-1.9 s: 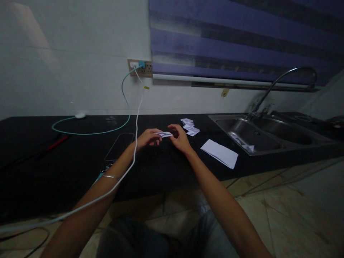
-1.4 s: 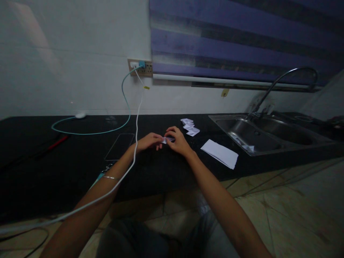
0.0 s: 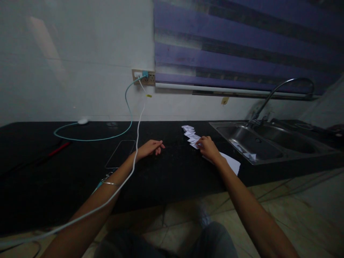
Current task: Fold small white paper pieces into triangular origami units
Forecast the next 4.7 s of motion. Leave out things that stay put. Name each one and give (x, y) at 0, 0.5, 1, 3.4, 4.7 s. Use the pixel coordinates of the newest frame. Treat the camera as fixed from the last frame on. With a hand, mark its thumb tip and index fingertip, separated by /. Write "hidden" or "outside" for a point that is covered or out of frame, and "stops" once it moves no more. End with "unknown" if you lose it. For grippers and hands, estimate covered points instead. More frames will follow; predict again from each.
white paper piece: (227, 163) (219, 162) (224, 158) (165, 150) (163, 141)
right hand: (200, 147)/(196, 145) (214, 164)/(212, 155) (223, 158)/(223, 160) (172, 141)/(170, 138) (171, 138)/(172, 139)

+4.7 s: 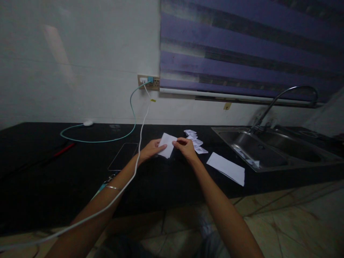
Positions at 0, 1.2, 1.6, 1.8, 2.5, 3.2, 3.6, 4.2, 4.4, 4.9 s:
white paper piece: (167, 145) (167, 146) (166, 147) (167, 150) (169, 153) (170, 154) (170, 154) (170, 151) (172, 149) (173, 147)
left hand: (169, 146)/(170, 144) (170, 146)/(169, 147) (170, 147)/(169, 148) (170, 145)/(169, 148) (161, 135)/(163, 144) (165, 141)/(161, 152) (165, 141)/(162, 149) (167, 146)/(163, 157) (168, 148)/(162, 158) (171, 152)/(164, 161)

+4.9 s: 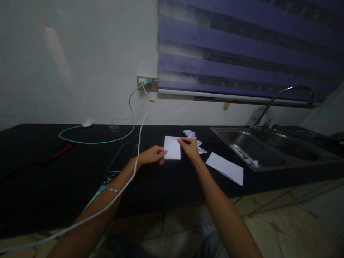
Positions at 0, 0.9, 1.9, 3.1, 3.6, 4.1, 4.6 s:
white paper piece: (172, 148) (170, 140) (169, 150) (167, 145) (169, 154) (169, 155) (169, 151)
left hand: (170, 152)/(164, 161) (167, 147)/(163, 155) (167, 146)/(166, 151) (168, 148)/(162, 158) (170, 155)/(161, 165) (168, 149)/(167, 156) (166, 148)/(162, 157)
right hand: (178, 140)/(177, 139) (176, 141)/(175, 140) (175, 144)/(171, 142) (170, 147)/(170, 143) (168, 148)/(168, 149) (168, 149)/(167, 149) (170, 145)/(169, 147)

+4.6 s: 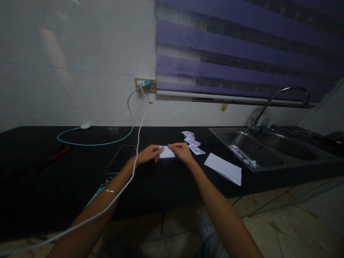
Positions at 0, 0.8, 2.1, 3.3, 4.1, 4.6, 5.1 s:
white paper piece: (167, 152) (166, 150) (164, 148) (171, 144) (172, 144) stops
left hand: (165, 149)/(160, 158) (164, 147)/(161, 156) (162, 147)/(164, 150) (169, 149)/(169, 156) stops
right hand: (169, 146)/(168, 148) (168, 147)/(168, 142) (166, 150)/(164, 150) (171, 143)/(171, 144) stops

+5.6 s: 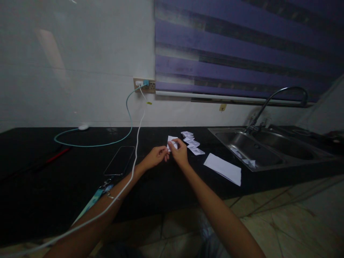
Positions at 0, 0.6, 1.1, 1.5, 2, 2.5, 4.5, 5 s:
white paper piece: (171, 143) (172, 143) (169, 144) (168, 143) (165, 144) (167, 149) (160, 152) (160, 151)
left hand: (170, 150)/(169, 157) (169, 147)/(167, 155) (166, 145)/(164, 154) (165, 145)/(165, 147) (163, 144)/(161, 140) (164, 146)/(165, 147) (159, 146)/(157, 149) unknown
right hand: (171, 142)/(171, 143) (170, 143)/(172, 140) (172, 140)/(170, 145) (172, 141)/(171, 149) (168, 143)/(168, 138) (170, 144)/(168, 142) (165, 155)/(158, 151) (164, 156)/(157, 152)

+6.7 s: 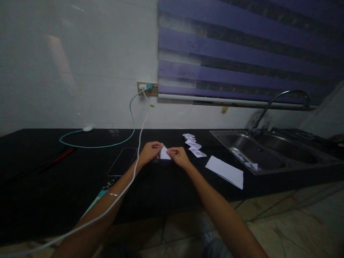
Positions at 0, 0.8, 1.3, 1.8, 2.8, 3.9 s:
left hand: (164, 146)/(163, 150) (166, 150)/(166, 156) (165, 148)/(165, 152) unknown
right hand: (167, 152)/(166, 154) (165, 152)/(166, 149) (166, 153)/(165, 151) (165, 153)/(165, 155) (168, 150)/(166, 146) (169, 153)/(170, 149)

